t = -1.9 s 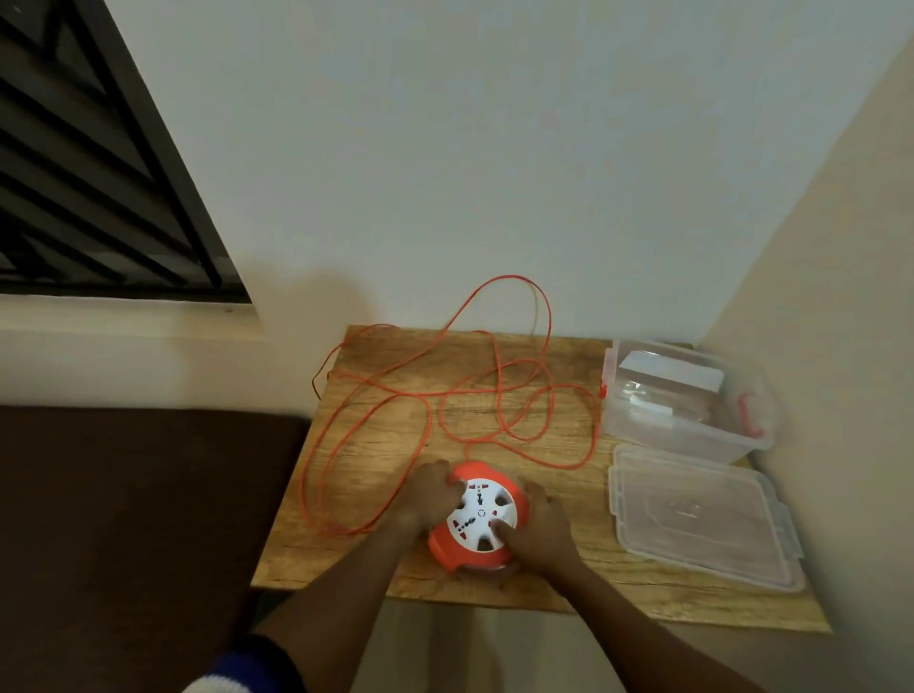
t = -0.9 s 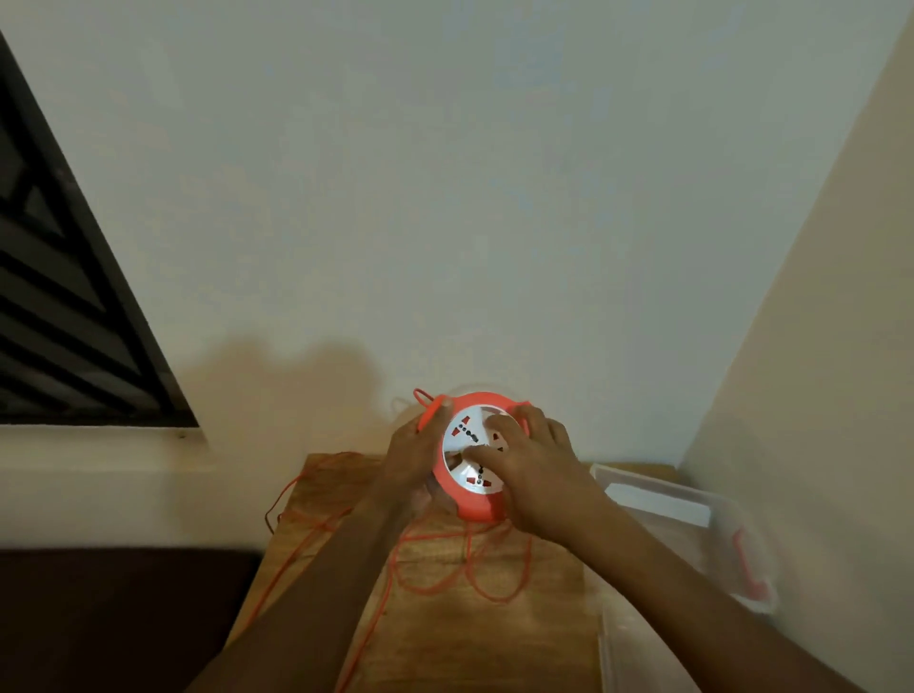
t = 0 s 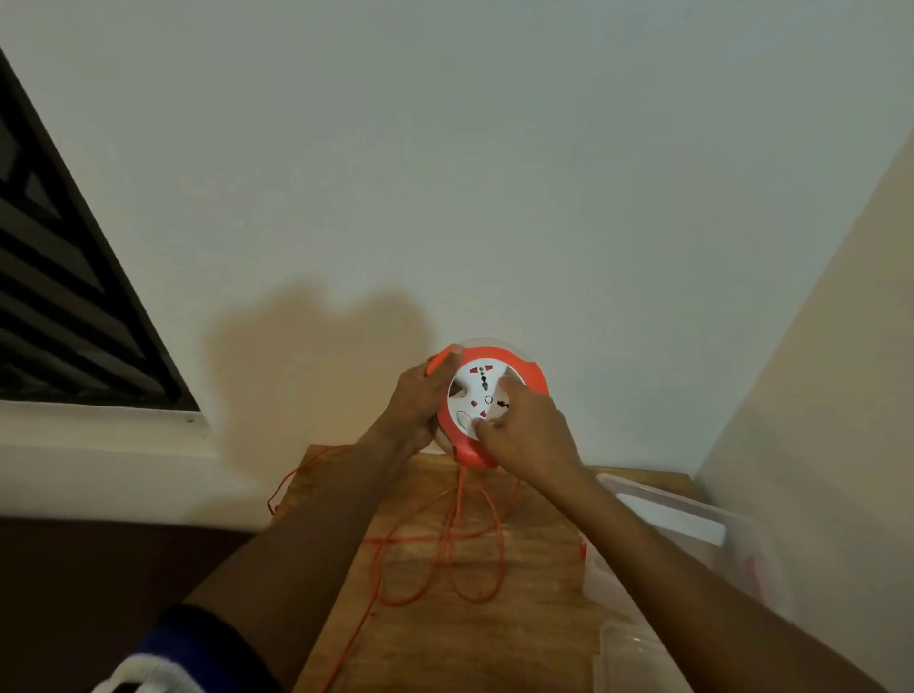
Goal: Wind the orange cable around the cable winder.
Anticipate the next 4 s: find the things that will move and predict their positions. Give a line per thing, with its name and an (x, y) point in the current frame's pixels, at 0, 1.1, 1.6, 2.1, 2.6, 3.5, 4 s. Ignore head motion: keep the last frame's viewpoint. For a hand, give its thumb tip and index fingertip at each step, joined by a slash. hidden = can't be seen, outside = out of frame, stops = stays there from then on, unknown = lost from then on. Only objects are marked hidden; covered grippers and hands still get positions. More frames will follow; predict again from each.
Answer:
orange and white cable winder: (488, 402) (456, 424) (466, 420) (465, 415) (463, 423) (452, 413) (455, 403)
orange cable: (436, 537) (389, 549) (398, 549) (398, 548) (410, 546) stops
left hand: (462, 353)/(467, 366) (428, 366)/(440, 380) (441, 362)/(452, 375) (436, 364)/(447, 375) (439, 367)/(450, 375) (432, 355)/(444, 362) (428, 348)/(445, 354)
right hand: (478, 418)/(495, 376) (461, 454)/(433, 412) (461, 437)/(435, 382) (454, 409)/(471, 412) (466, 456)/(438, 414) (463, 443)/(445, 380) (448, 427)/(456, 380)

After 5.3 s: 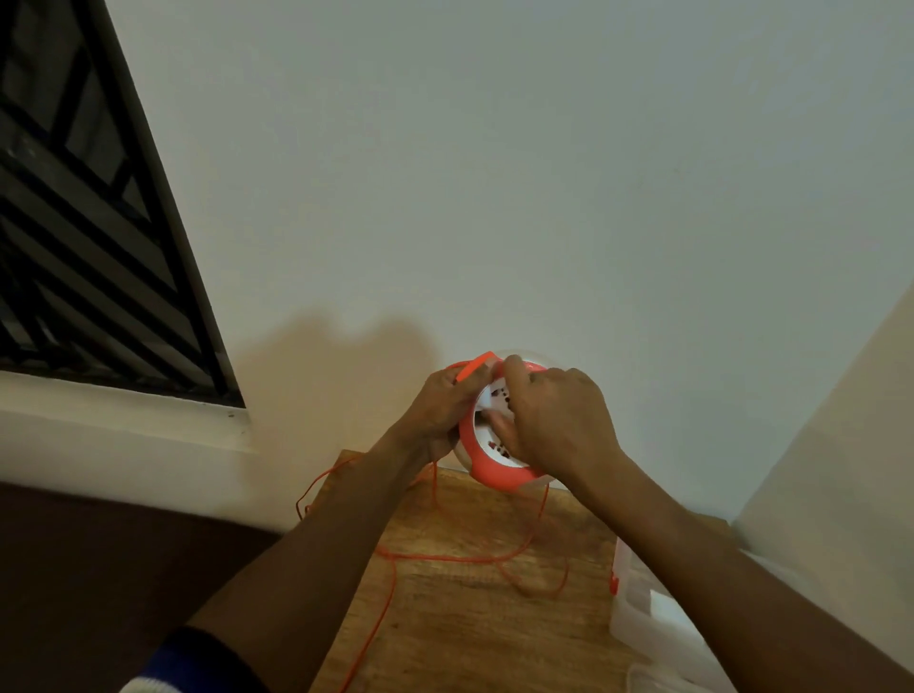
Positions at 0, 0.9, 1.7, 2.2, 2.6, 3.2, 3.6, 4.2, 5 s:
orange and white cable winder: (507, 421) (514, 416) (517, 407) (521, 413) (519, 408) (523, 412) (517, 404) (522, 414) (516, 416)
right hand: (490, 419)/(511, 370) (494, 426)/(507, 371) (503, 438)/(498, 376) (511, 390)/(527, 362) (510, 446)/(502, 390) (511, 419)/(525, 379) (499, 444)/(481, 382) (506, 393)/(536, 375) (504, 443)/(495, 379)

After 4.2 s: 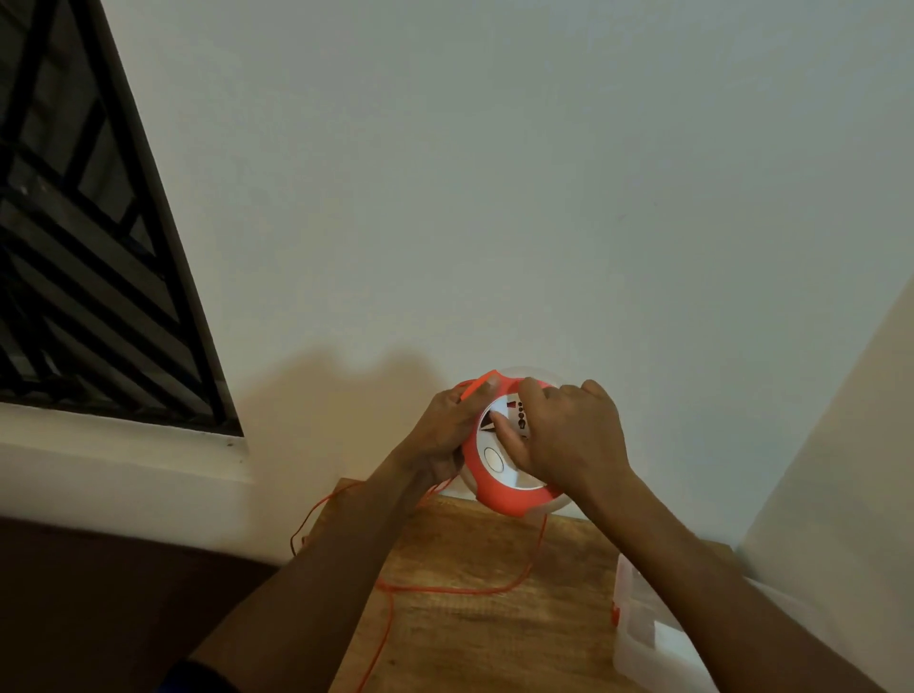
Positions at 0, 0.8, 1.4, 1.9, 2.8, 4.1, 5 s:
orange and white cable winder: (516, 442) (510, 443) (510, 437) (501, 439) (515, 446) (494, 433) (510, 404)
orange cable: (428, 590) (424, 591) (412, 596) (412, 598) (412, 599) (411, 601) (406, 607)
left hand: (494, 378)/(508, 387) (494, 379)/(506, 386) (482, 380)/(493, 388) (483, 379)/(499, 385) (494, 385)/(505, 394) (479, 371)/(495, 382) (476, 353)/(485, 356)
right hand: (499, 421)/(528, 402) (498, 471)/(487, 407) (500, 403)/(526, 399) (512, 472)/(487, 416) (513, 406)/(541, 393) (525, 485)/(480, 449) (501, 406)/(500, 362)

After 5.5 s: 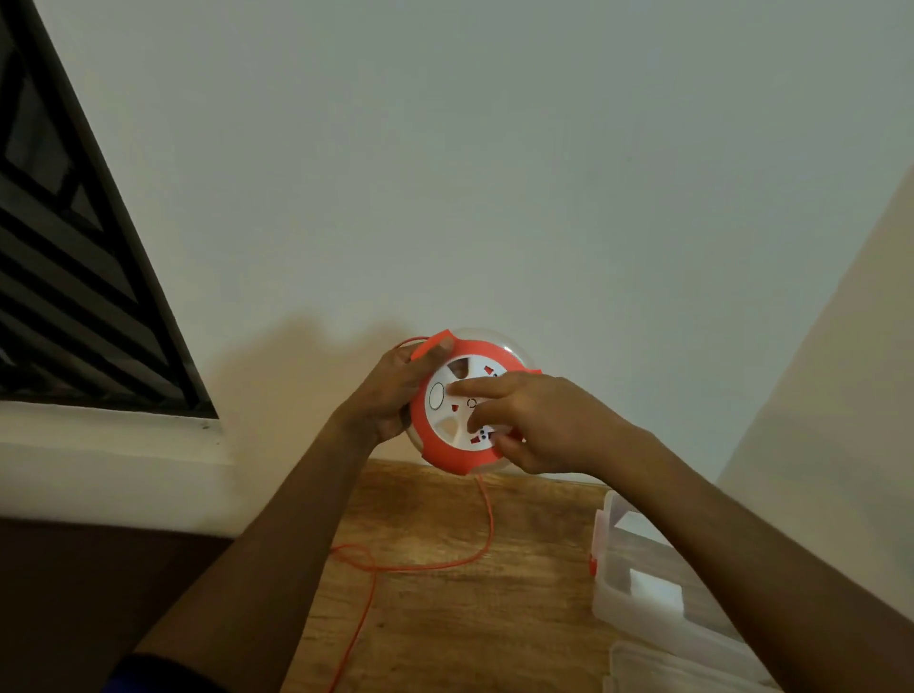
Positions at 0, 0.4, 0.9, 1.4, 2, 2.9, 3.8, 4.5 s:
orange and white cable winder: (470, 403) (463, 400) (467, 382) (474, 384) (471, 402) (486, 393) (474, 414) (484, 394)
left hand: (447, 341)/(463, 349) (441, 338)/(454, 347) (438, 324)/(450, 328) (444, 324)/(461, 329) (461, 338)/(478, 344) (463, 337)/(475, 347) (463, 349)/(476, 361) (463, 334)/(476, 338)
right hand: (493, 433)/(469, 424) (502, 458)/(467, 416) (483, 431)/(444, 378) (499, 435)/(452, 395) (508, 457)/(454, 416) (476, 411)/(490, 365) (506, 455)/(453, 420) (471, 376)/(481, 361)

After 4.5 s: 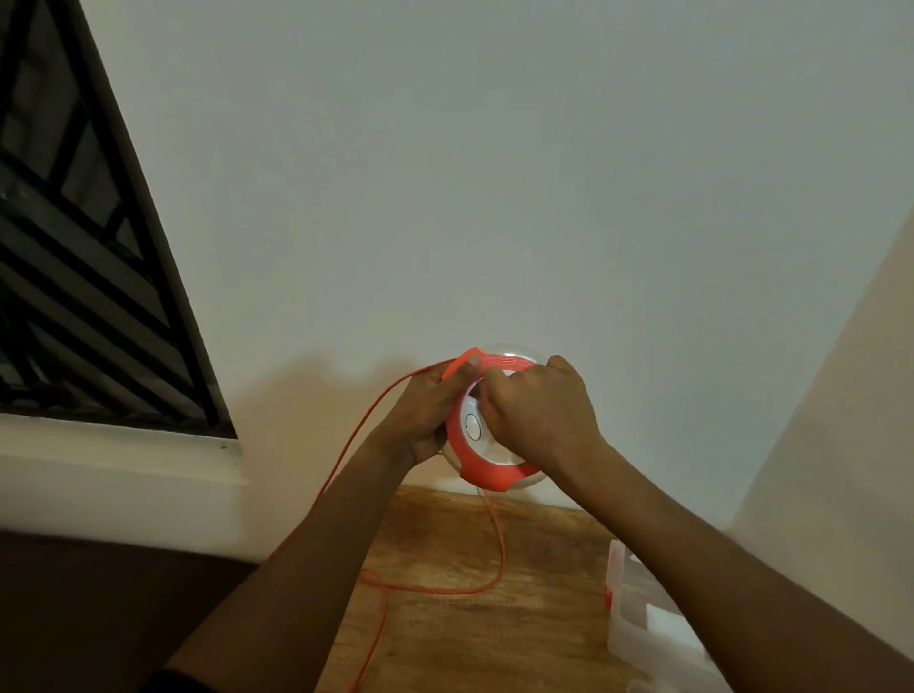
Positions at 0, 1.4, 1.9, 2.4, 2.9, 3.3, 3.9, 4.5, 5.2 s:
orange and white cable winder: (498, 420) (493, 445) (493, 441) (492, 445) (508, 445) (501, 438) (507, 442) (502, 432) (515, 425)
orange cable: (400, 587) (405, 589) (405, 588) (402, 590) (402, 591) (400, 587) (397, 599) (399, 612) (408, 577)
left hand: (478, 361)/(491, 365) (480, 379)/(496, 389) (479, 382)/(496, 384) (480, 385)/(495, 394) (491, 383)/(504, 390) (477, 382)/(492, 395) (494, 378)/(509, 394) (480, 370)/(499, 378) (489, 363)/(503, 372)
right hand: (485, 402)/(495, 388) (534, 500)/(478, 441) (526, 496)/(473, 428) (503, 478)/(462, 416) (511, 491)/(484, 424) (524, 426)/(531, 414) (495, 412)/(512, 398) (501, 474)/(481, 415) (500, 411)/(516, 395)

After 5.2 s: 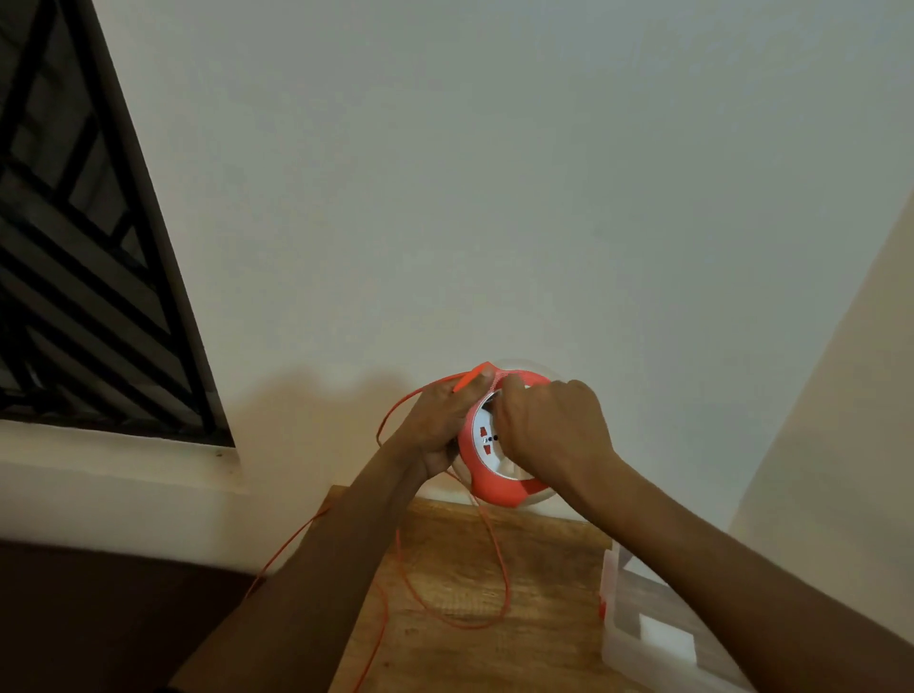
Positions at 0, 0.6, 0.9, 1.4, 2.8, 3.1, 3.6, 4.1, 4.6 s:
orange and white cable winder: (513, 434) (494, 454) (495, 454) (489, 454) (502, 447) (499, 447) (499, 454) (509, 476) (499, 454)
orange cable: (407, 583) (393, 597) (393, 598) (393, 597) (459, 541) (434, 548) (438, 547) (441, 553) (420, 535)
left hand: (488, 374)/(501, 383) (477, 389)/(492, 401) (479, 390)/(496, 402) (477, 390)/(489, 404) (488, 382)/(498, 395) (483, 384)/(494, 396) (487, 391)/(499, 400) (501, 410)/(509, 423) (488, 391)/(499, 403)
right hand: (498, 420)/(513, 406) (520, 505)/(478, 437) (528, 497)/(477, 430) (523, 478)/(498, 426) (466, 429)/(492, 400) (493, 441)/(500, 416) (550, 509)/(484, 451) (539, 493)/(480, 451) (541, 477)/(508, 425)

